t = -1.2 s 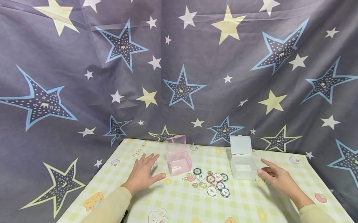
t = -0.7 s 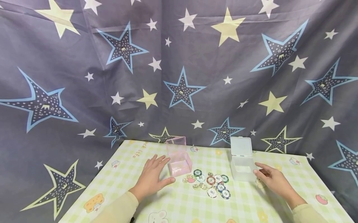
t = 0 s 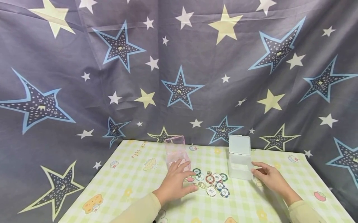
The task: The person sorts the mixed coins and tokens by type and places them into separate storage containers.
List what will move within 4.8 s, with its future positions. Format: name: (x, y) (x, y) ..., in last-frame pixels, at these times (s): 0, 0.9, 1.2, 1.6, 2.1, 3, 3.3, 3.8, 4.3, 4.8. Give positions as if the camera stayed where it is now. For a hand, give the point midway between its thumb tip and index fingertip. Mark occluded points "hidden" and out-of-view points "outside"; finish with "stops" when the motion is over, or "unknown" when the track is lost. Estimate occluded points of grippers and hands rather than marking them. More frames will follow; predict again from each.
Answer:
white poker chip: (211, 191) (211, 191) (211, 191) (211, 191) (212, 191) (214, 192) (217, 186) (219, 168) (228, 165) (230, 166)
left hand: (192, 180) (207, 189) (207, 190) (207, 190) (208, 191) (211, 193) (210, 185) (213, 168) (223, 165) (225, 164)

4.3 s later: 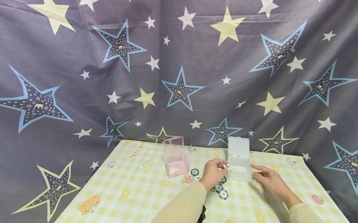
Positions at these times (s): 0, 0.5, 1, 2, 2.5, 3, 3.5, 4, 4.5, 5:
white poker chip: (228, 167) (229, 167) (231, 168) (240, 170) stops
left hand: (222, 166) (224, 166) (226, 167) (208, 177) (212, 191) (220, 192) stops

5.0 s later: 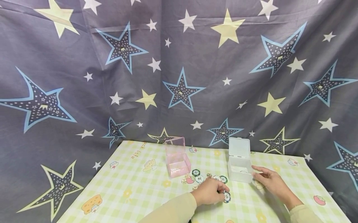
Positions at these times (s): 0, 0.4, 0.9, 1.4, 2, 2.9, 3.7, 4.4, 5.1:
dark blue-rimmed poker chip: (227, 197) (227, 198) (226, 177) (230, 168) (232, 168) (238, 171) stops
left hand: (221, 194) (221, 195) (220, 175) (223, 167) (225, 166) (220, 168) (216, 187) stops

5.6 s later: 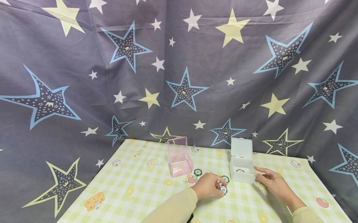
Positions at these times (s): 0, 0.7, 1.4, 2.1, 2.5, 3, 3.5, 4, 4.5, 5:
dark blue-rimmed poker chip: (223, 190) (225, 189) (223, 171) (230, 169) (233, 169) (240, 171) stops
left hand: (219, 189) (220, 187) (216, 170) (224, 167) (226, 167) (227, 167) (221, 168) (209, 177) (208, 179) (208, 180)

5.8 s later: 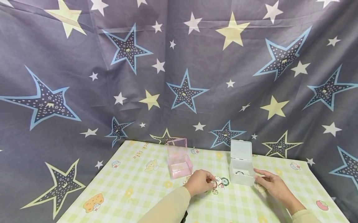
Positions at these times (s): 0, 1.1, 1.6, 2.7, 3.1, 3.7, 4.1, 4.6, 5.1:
red-rimmed poker chip: (214, 184) (218, 172) (224, 168) (240, 173) stops
left hand: (209, 182) (212, 169) (217, 166) (227, 169) (215, 169) (211, 178) (215, 179) stops

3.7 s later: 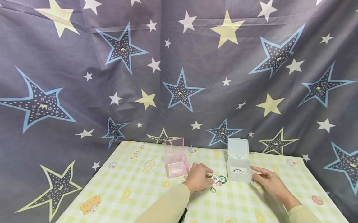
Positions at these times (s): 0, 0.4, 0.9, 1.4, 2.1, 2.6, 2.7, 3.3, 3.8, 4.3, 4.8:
white poker chip: (215, 178) (215, 178) (215, 178) (215, 179) (216, 181) (218, 175) (218, 172) (226, 168) (231, 168) (238, 170) (238, 170)
left hand: (208, 176) (212, 177) (213, 179) (212, 178) (210, 180) (212, 173) (212, 170) (219, 166) (224, 167) (224, 167) (216, 168)

